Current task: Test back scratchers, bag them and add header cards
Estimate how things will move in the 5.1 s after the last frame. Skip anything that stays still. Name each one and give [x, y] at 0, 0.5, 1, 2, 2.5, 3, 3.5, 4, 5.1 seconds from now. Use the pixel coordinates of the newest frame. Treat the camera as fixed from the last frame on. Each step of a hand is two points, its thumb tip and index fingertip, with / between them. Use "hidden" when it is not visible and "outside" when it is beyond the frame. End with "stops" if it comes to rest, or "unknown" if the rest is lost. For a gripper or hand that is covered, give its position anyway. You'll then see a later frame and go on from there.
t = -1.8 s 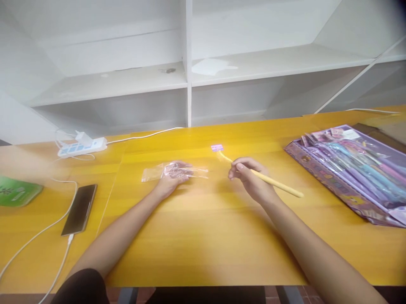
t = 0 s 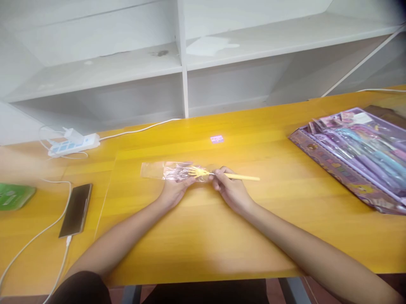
yellow hand-shaped back scratcher: [224, 175] [200, 162] [188, 172] [183, 175] [185, 171] [187, 167] [188, 169] [200, 183] [205, 219]
clear plastic bag: [175, 171] [159, 163] [164, 166] [181, 176] [182, 169] [183, 164] [184, 164] [198, 179] [202, 216]
left hand: [196, 178]/[191, 166] [180, 164]/[175, 159] [193, 176]/[188, 170] [212, 203]/[209, 195] [195, 177]/[196, 177] [202, 186]/[202, 184] [207, 197]/[204, 188] [209, 217]/[211, 204] [194, 180]/[195, 170]
right hand: [215, 170]/[217, 180] [221, 164]/[220, 163] [209, 185]/[212, 180] [209, 202]/[203, 196] [210, 199]/[206, 200] [204, 189]/[203, 191] [202, 189]/[205, 182] [206, 186]/[206, 187] [195, 204]/[199, 204]

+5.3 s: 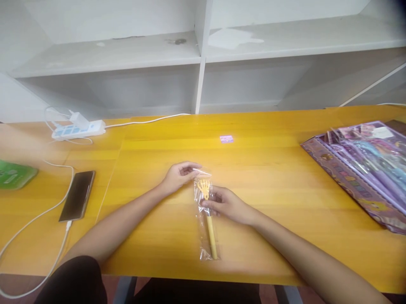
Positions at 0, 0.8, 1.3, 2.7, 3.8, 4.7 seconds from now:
yellow hand-shaped back scratcher: [209, 218] [208, 226] [206, 226] [208, 221] [209, 220] [208, 216]
small purple header card: [226, 139] [226, 139] [226, 139] [205, 159] [201, 170] [199, 170]
left hand: [200, 173]/[201, 169] [195, 168]/[193, 168] [198, 172]/[202, 171] [185, 158]/[200, 162] [186, 159]/[201, 162] [193, 164]/[201, 157]
right hand: [200, 203]/[203, 204] [203, 189]/[201, 180] [212, 152]/[211, 156] [210, 161]/[209, 159] [209, 167]/[199, 165] [205, 166]/[205, 157]

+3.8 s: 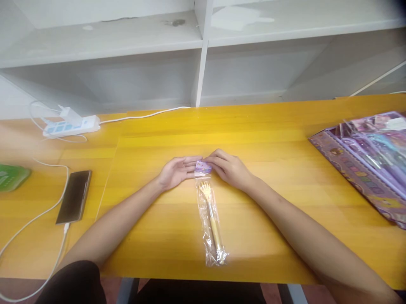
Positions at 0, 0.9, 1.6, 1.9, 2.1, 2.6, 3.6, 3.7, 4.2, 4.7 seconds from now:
yellow hand-shaped back scratcher: [212, 220] [211, 216] [203, 212] [204, 212] [204, 213] [206, 216] [208, 217] [207, 221] [206, 218] [208, 214]
clear plastic bag: [211, 216] [209, 211] [201, 209] [202, 209] [202, 210] [203, 214] [204, 215] [205, 219] [203, 216] [204, 211]
left hand: [186, 157]/[203, 159] [194, 162]/[202, 153] [196, 166]/[197, 158] [196, 165]/[200, 160] [197, 166]/[201, 163] [197, 169]/[201, 172] [199, 169]/[190, 164] [200, 171]/[195, 163] [200, 169]/[194, 163] [200, 169]/[192, 168]
right hand: [211, 164]/[201, 162] [207, 163]/[206, 153] [207, 166]/[202, 168] [209, 163]/[209, 171] [208, 160]/[205, 163] [207, 162]/[206, 170] [200, 170]/[202, 170] [199, 172]/[202, 171] [198, 173]/[206, 176] [202, 168]/[207, 175]

